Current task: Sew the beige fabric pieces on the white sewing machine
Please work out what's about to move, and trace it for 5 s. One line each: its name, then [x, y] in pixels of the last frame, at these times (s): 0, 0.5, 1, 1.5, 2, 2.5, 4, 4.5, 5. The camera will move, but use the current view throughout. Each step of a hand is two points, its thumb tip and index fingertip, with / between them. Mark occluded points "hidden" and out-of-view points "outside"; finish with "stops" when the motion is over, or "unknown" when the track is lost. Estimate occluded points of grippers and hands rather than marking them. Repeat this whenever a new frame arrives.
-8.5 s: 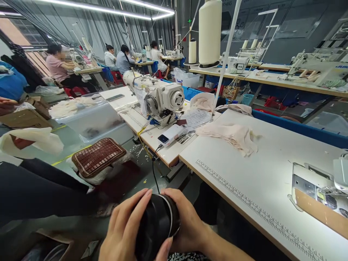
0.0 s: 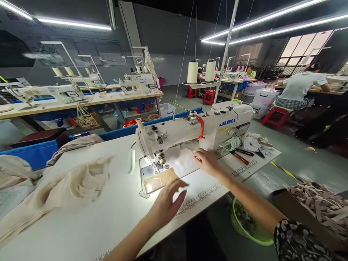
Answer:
beige fabric piece: hidden hidden hidden hidden hidden [20, 217] outside outside outside
left hand: [182, 191]/[187, 188] [183, 158]/[184, 158] [184, 159]/[185, 161] [131, 187]/[132, 187] [70, 202]/[70, 205] [65, 212]/[74, 205] outside [24, 234]/[24, 236] [59, 211]/[69, 206]

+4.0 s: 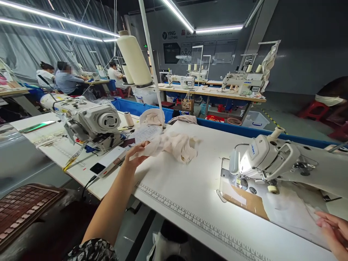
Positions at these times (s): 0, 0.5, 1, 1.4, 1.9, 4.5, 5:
beige fabric piece: [151, 148] [161, 177] [162, 177] [162, 177] [162, 177] [162, 177] hidden
beige fabric piece: hidden hidden [176, 150] [175, 148] [182, 184] hidden hidden
left hand: [145, 149]/[143, 150] [166, 158]/[162, 157] [175, 157]/[177, 157] [175, 137]/[171, 138] [207, 169]/[201, 172] unknown

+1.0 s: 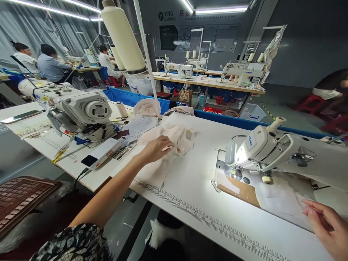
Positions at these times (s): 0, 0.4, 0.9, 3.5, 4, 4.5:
beige fabric piece: [171, 141] [170, 139] [176, 176] hidden hidden [184, 185]
left hand: [170, 148]/[173, 149] [170, 128]/[166, 129] [203, 161]/[196, 164] unknown
right hand: [305, 210]/[303, 205] [305, 210]/[305, 207] [293, 214]/[280, 205] unknown

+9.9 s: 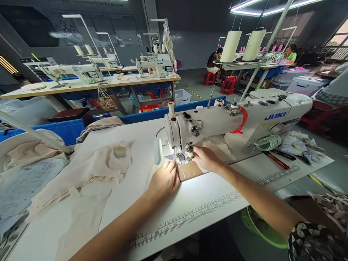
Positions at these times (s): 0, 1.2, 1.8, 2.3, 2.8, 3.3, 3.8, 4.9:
beige fabric piece: [88, 217] [88, 217] [88, 217] [83, 224] [81, 232] [118, 213] [135, 187] [134, 187]
beige fabric piece: [152, 199] [143, 216] [129, 219] [126, 214] [124, 215] [146, 193] [156, 195] [155, 198]
left hand: [177, 173]/[180, 167] [166, 173]/[165, 177] [138, 184]/[139, 186] [76, 195]/[71, 202] [82, 204]/[93, 195] [153, 172]/[149, 180] [176, 169]/[171, 171] [172, 167]/[172, 169]
right hand: [190, 153]/[191, 157] [177, 174]/[173, 167] [182, 171]/[187, 176] [185, 169]/[181, 170] [186, 183]/[185, 183] [179, 178]/[177, 171] [181, 177]/[181, 174] [185, 176]/[182, 174]

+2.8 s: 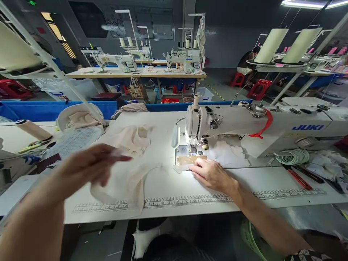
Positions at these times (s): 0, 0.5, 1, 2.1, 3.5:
beige fabric piece: [111, 181] [135, 179] [150, 164] [149, 164] [145, 168]
beige fabric piece: [140, 181] [159, 171] [166, 174] [164, 177] [163, 185]
left hand: [117, 159]/[123, 157] [167, 154]/[163, 160] [187, 158]/[182, 159] [184, 155]/[184, 157] [188, 162]/[190, 159]
right hand: [194, 172]/[193, 173] [188, 167]/[187, 160] [190, 166]/[191, 164] [194, 167]/[191, 164] [200, 155]/[198, 157]

